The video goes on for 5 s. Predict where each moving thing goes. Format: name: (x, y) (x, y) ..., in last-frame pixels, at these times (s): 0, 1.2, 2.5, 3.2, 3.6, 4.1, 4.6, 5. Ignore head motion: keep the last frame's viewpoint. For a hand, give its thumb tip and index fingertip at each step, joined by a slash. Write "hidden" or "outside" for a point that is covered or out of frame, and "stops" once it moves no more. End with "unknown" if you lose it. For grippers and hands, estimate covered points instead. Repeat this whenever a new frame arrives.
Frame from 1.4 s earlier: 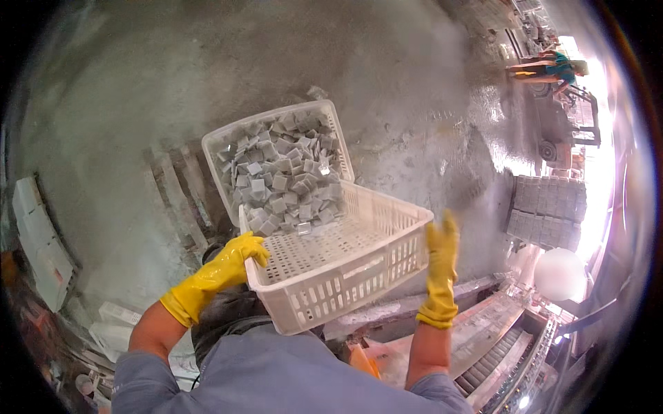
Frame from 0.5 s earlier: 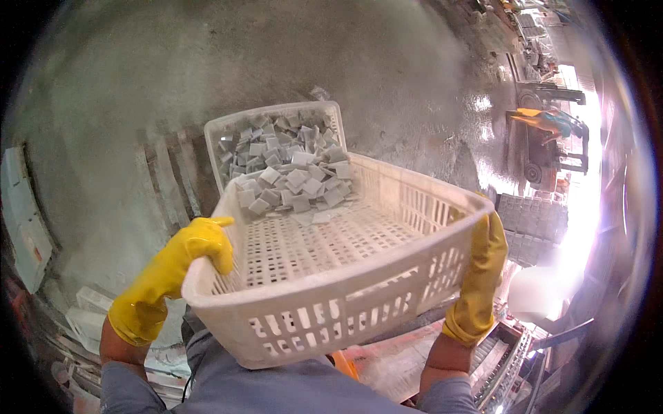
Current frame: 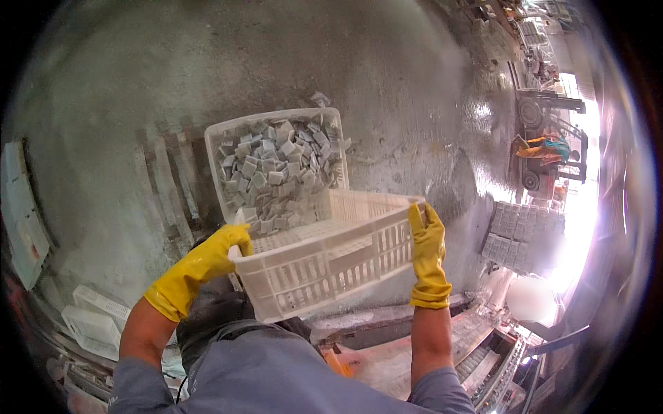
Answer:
white perforated plastic crate: (326, 254) (314, 305) (187, 406) (210, 402) (234, 396) (237, 381) (237, 384) (240, 396)
heap of small gray square tiles: (278, 186) (296, 164) stops
left hand: (251, 263)/(244, 260) (236, 290)/(234, 284) (206, 404)/(204, 406) (256, 406)/outside (284, 408)/(294, 413) (277, 410)/outside stops
right hand: (412, 207)/(414, 202) (417, 314)/(416, 304) (137, 369)/(134, 358) (175, 382)/(176, 379) (207, 381)/(206, 378) (217, 365)/(213, 362) (217, 369)/(214, 365) (200, 404)/(191, 398)

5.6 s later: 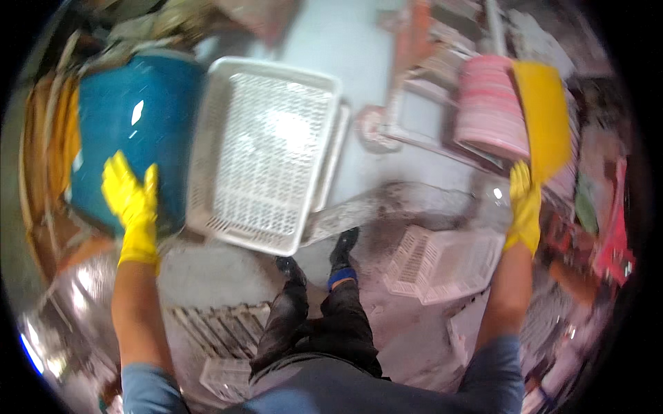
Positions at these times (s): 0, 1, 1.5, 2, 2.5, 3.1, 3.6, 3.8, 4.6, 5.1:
flat yellow board: (543, 119) (353, 198) (251, 138) (227, 145) hidden hidden hidden hidden hidden hidden
left hand: (145, 169)/(116, 152) (119, 173)/(97, 165) (118, 180)/(97, 170) (119, 182)/(94, 172) (101, 184)/(88, 176) (251, 405)/(255, 406) (166, 348)/(166, 348) (147, 357)/(148, 357) (147, 350)/(153, 350) (97, 337)/(101, 336)
right hand: (537, 172)/(527, 165) (379, 251)/(378, 222) (245, 212)/(250, 194) (224, 188)/(237, 182) (115, 175)/(124, 147) (158, 112)/(169, 96) (140, 213)/(149, 191) (105, 261)/(108, 250) (64, 264)/(66, 256) (18, 235)/(17, 221)

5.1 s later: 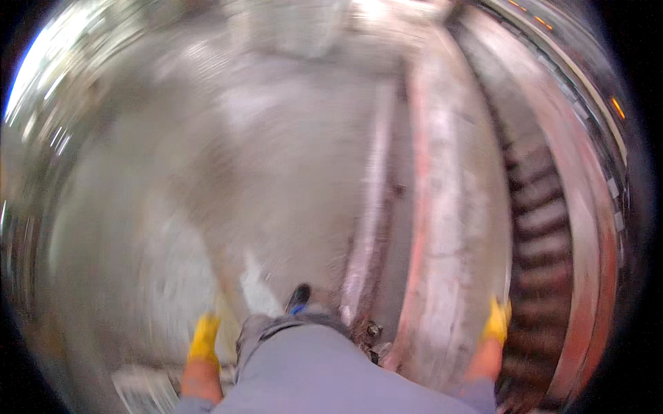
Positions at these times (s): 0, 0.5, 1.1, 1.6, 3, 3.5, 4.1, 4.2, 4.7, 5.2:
left hand: (214, 297)/(208, 292) (261, 218)/(255, 219) (333, 114)/(332, 116) (311, 94)/(307, 97) (371, 34)/(372, 34) (419, 31)/(422, 31) stops
right hand: (494, 295)/(501, 294) (497, 224)/(493, 240) (491, 190)/(502, 198) (440, 75)/(451, 72) (436, 68)/(442, 73) (448, 72)/(447, 78) stops

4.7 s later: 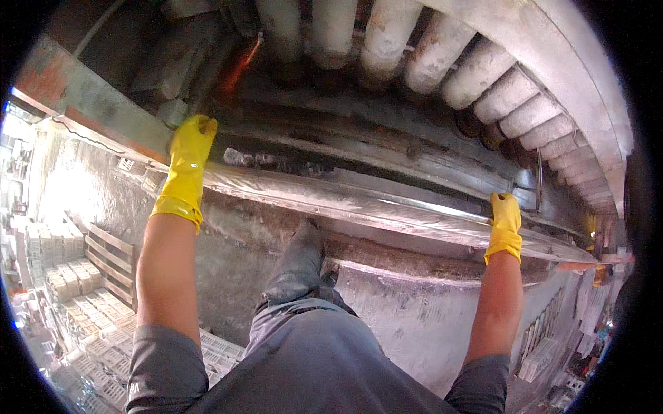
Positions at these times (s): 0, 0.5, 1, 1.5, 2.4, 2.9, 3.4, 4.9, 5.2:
left hand: (213, 121)/(204, 118) (204, 125)/(196, 121) (185, 125)/(179, 122) (200, 112)/(194, 107) (219, 136)/(211, 129) (213, 104)/(209, 103) (218, 107)/(211, 106) (323, 326)/(325, 316) (351, 346)/(354, 338)
right hand: (494, 192)/(498, 197) (492, 193)/(498, 198) (489, 188)/(492, 192) (482, 186)/(482, 186) (485, 183)/(484, 181) (492, 190)/(494, 196) (493, 190)/(498, 197) (294, 386)/(296, 383) (310, 366)/(308, 364)

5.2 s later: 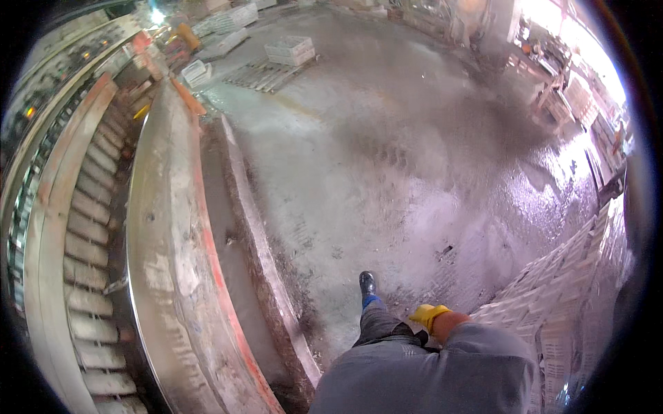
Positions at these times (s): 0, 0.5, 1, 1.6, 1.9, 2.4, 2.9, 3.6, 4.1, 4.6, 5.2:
left hand: (325, 361)/(317, 361) (265, 284)/(260, 285) (262, 240)/(259, 244) (290, 99)/(285, 99) (282, 137)/(280, 142) (288, 65)/(283, 68) (295, 56)/(291, 60) (290, 42)/(284, 39) stops
right hand: (408, 318)/(410, 316) (380, 198)/(384, 199) (402, 210)/(404, 219) (372, 99)/(377, 105) (356, 58)/(355, 62) (364, 87)/(367, 91) (343, 28)/(345, 31) (320, 39)/(322, 43) (324, 64)/(328, 66) (322, 73)/(325, 73) (327, 52)/(328, 55)

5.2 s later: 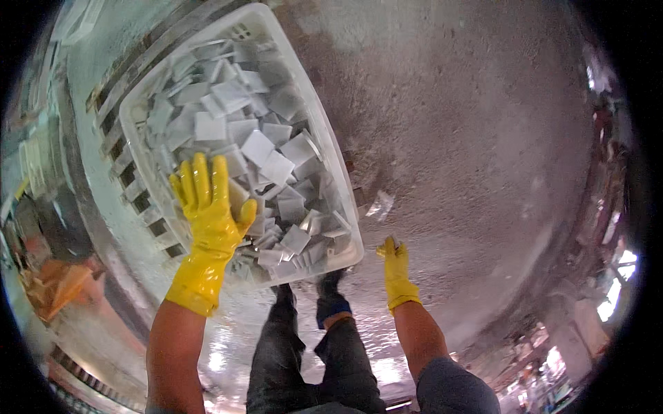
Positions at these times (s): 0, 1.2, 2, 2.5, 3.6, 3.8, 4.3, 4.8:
heap of small gray square tiles: (247, 160) (230, 135) (239, 141) (246, 152) (248, 135) (254, 136) (257, 148) (257, 148)
left hand: (254, 197)/(216, 157) (254, 148)/(219, 107) (278, 214)/(246, 184) (254, 237)/(225, 217) (261, 229)/(224, 203) (255, 242)/(220, 219) (267, 266)/(237, 262) (253, 276)/(240, 270)
right hand: (387, 239)/(382, 241) (237, 79)/(220, 49) (241, 178)/(212, 136) (190, 167)/(164, 143) (293, 233)/(262, 211) (321, 250)/(296, 225) (342, 238)/(311, 214) (281, 273)/(258, 250)

